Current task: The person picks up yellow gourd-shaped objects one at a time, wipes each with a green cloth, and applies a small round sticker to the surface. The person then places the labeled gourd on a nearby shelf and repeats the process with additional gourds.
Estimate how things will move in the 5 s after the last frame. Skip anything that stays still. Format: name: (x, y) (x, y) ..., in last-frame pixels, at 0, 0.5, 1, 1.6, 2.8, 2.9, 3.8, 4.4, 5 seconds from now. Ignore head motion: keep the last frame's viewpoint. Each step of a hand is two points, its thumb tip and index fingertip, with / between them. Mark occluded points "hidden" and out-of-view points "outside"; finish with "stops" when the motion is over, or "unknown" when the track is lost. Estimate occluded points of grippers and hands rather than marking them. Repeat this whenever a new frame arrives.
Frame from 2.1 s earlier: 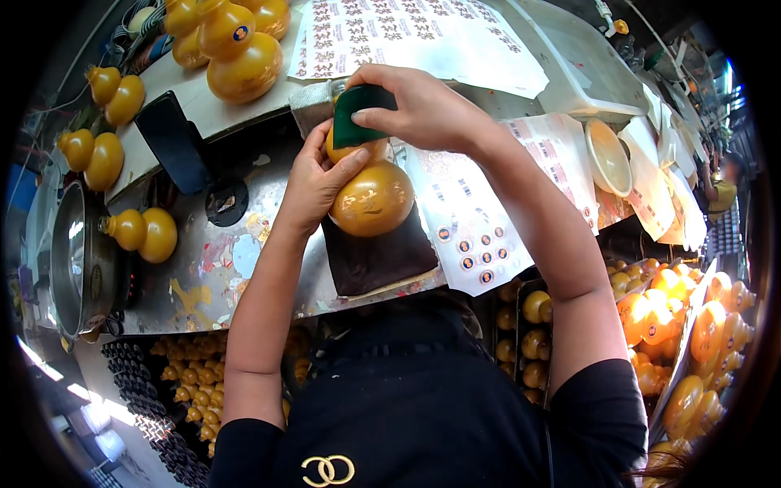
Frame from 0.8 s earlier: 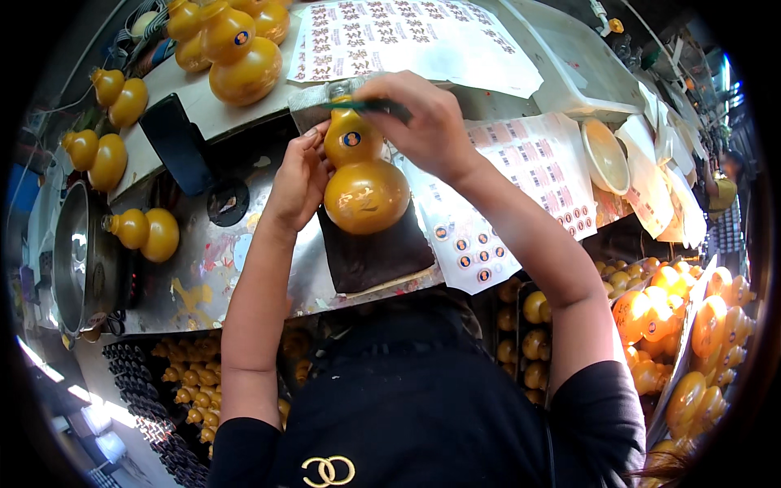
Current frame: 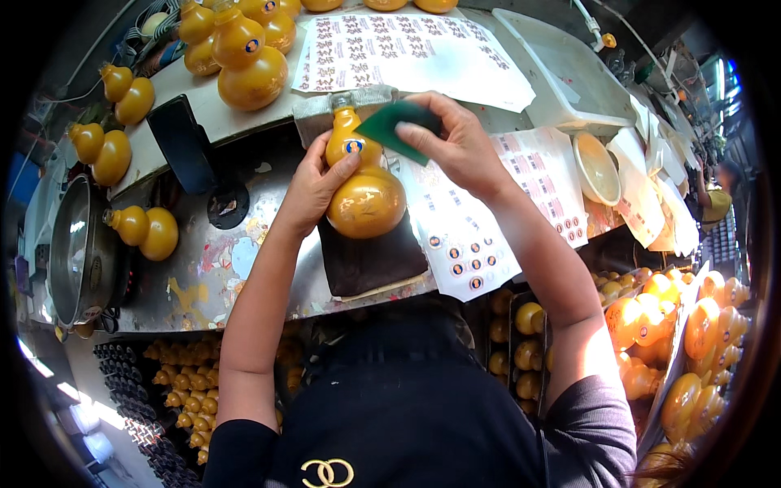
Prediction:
green plastic scraper: (395, 129) (352, 116) (369, 104) (396, 160) (457, 228) (454, 224) (467, 236) (458, 236) (471, 244)
yellow gourd-shaped bottle: (361, 178) (361, 181) (361, 178) (364, 184) (165, 47) stops
yellow gourd-shaped bottle: (128, 94) (128, 94) (128, 94) (128, 94) (128, 94) (128, 94) (121, 84) (57, 226) (72, 247)
left hand: (357, 153)/(352, 134) (354, 152)/(350, 135) (333, 138)/(351, 127) (330, 115)/(354, 129) (171, 9)/(160, 17) (171, 15)/(161, 18) (95, 69)/(93, 72) (42, 227)/(40, 222) (65, 250)/(64, 248)
right hand: (402, 130)/(397, 114) (355, 113)/(352, 95) (375, 111)/(372, 92) (408, 170)/(404, 149) (461, 233)/(469, 213) (458, 229)/(465, 210) (475, 238)/(480, 218) (478, 215)/(464, 219) (495, 224)/(478, 226)

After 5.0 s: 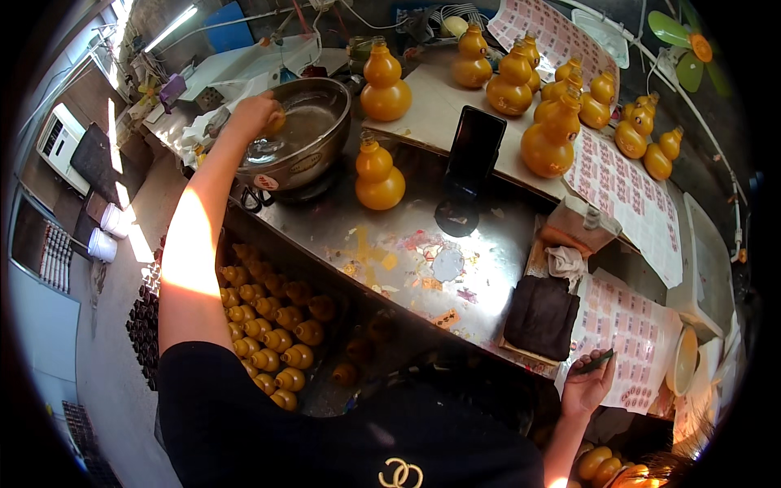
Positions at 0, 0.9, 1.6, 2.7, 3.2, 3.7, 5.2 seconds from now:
green plastic scraper: (593, 362) (590, 359) (567, 347) (652, 255) (636, 317) (629, 312) (572, 346)
yellow gourd-shaped bottle: (273, 120) (239, 110) (552, 264) (540, 267) (542, 267) (548, 260) (549, 254)
clear decal with gold lettering: hidden hidden hidden hidden (646, 260) (639, 267) (563, 279)
left hand: (273, 116)/(272, 113) (211, 70)/(207, 69) (588, 203)/(580, 196) (547, 312)/(567, 266) (548, 310)/(569, 265) (548, 307)/(554, 247) (554, 282)/(549, 248)
right hand: (615, 357)/(606, 352) (619, 350)/(603, 355) (566, 299)/(588, 271) (668, 235)/(666, 236) (651, 276)/(656, 270) (641, 276)/(641, 278) (578, 296)/(572, 281)

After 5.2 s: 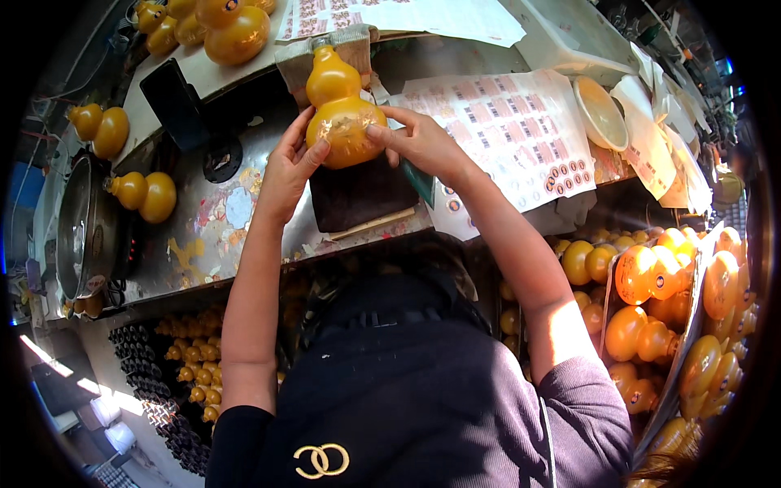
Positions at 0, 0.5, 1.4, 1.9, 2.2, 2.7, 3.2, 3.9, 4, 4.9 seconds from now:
green plastic scraper: (420, 182) (418, 183) (418, 184) (418, 183) (417, 181) (369, 158) (397, 164) (328, 161) (313, 186) (412, 162)
left hand: (328, 139)/(316, 110) (329, 142)/(315, 112) (334, 150)/(317, 108) (325, 142)/(316, 113) (323, 141)/(316, 112) (331, 144)/(320, 111) (331, 144)/(319, 113) (317, 129)/(325, 113) (316, 128)/(324, 113) (319, 118)/(328, 107)
right hand: (368, 130)/(369, 119) (367, 130)/(367, 132) (367, 135)/(367, 125) (370, 129)/(371, 126) (371, 127)/(370, 124) (375, 165)/(385, 144) (400, 155)/(408, 150) (337, 191)/(332, 187) (335, 197)/(329, 188) (366, 105)/(367, 122)

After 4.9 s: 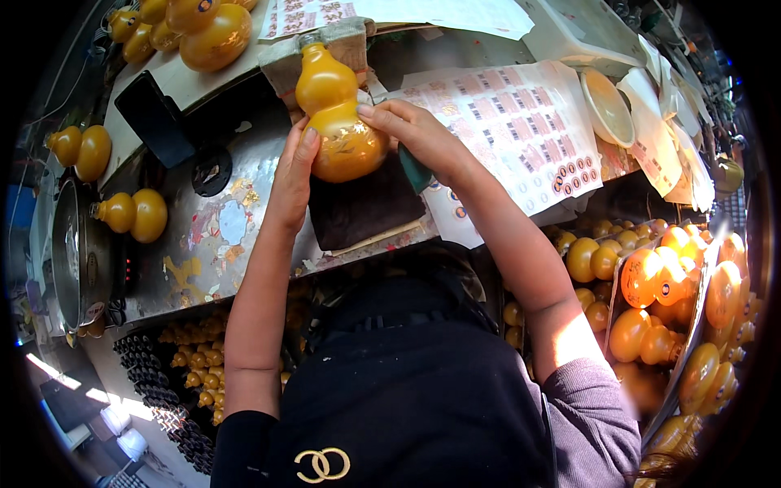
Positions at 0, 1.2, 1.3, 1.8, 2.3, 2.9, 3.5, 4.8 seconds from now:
green plastic scraper: (415, 170) (418, 170) (418, 169) (418, 182) (418, 169) (364, 99) (404, 128) (317, 206)
left hand: (311, 128)/(320, 110) (310, 126)/(323, 111) (307, 125)/(323, 112) (294, 130)/(316, 112) (309, 126)/(319, 110) (293, 123)/(315, 108) (300, 116)/(308, 96) (297, 112)/(320, 102)
right hand: (363, 110)/(364, 125) (369, 107)/(371, 135) (370, 106)/(371, 134) (375, 109)/(363, 136) (372, 107)/(364, 133) (359, 93)/(362, 72) (402, 118)/(416, 106) (330, 209)/(320, 190)

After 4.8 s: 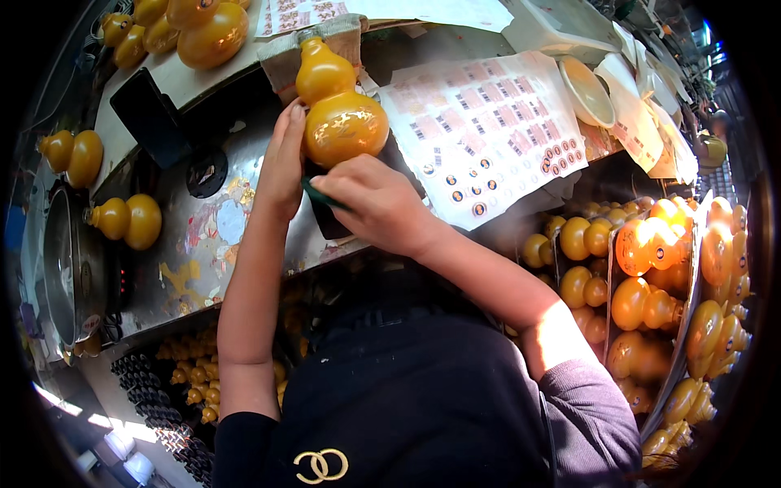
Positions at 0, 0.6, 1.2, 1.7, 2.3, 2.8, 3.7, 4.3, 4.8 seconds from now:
green plastic scraper: (322, 194) (387, 104) (352, 73) (401, 101) (414, 111) (330, 181) (479, 256) (485, 261) (519, 176)
small round sticker: (477, 210) hidden hidden hidden hidden hidden (472, 209) (475, 216) (450, 127)
left hand: (297, 104)/(316, 97) (301, 121)/(314, 103) (336, 108)/(314, 103) (299, 103)/(314, 101) (292, 109)/(315, 102) (295, 113)/(314, 112) (261, 151)/(263, 129) (263, 143)/(265, 125) (300, 93)/(297, 80)
right hand: (335, 196)/(325, 177) (390, 106)/(393, 80) (353, 78)/(355, 50) (399, 95)/(410, 85) (408, 117)/(417, 100) (361, 205)/(344, 196) (479, 216)/(473, 224) (483, 219)/(485, 234) (466, 133)/(476, 135)

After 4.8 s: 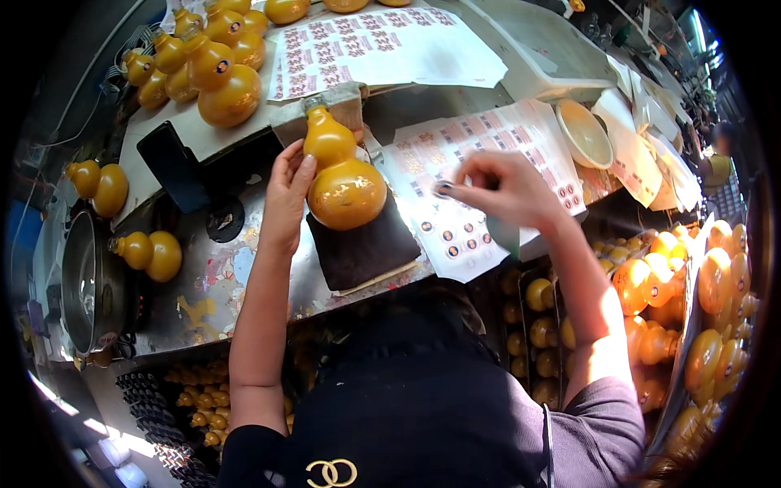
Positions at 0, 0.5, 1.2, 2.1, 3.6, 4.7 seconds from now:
green plastic scraper: (504, 234) (377, 119) (399, 185) (395, 183) stops
small round sticker: (443, 189) (337, 150) (332, 143) stops
left hand: (309, 157)/(307, 142) (326, 150)/(314, 132) (319, 144)/(317, 133) (321, 144)/(318, 133) (317, 132)/(323, 132) (316, 130)/(328, 136)
right hand: (454, 197)/(465, 197) (314, 119)/(319, 108) (339, 138)/(343, 149) (335, 137)/(343, 149) (332, 132)/(340, 149) (329, 131)/(346, 151)

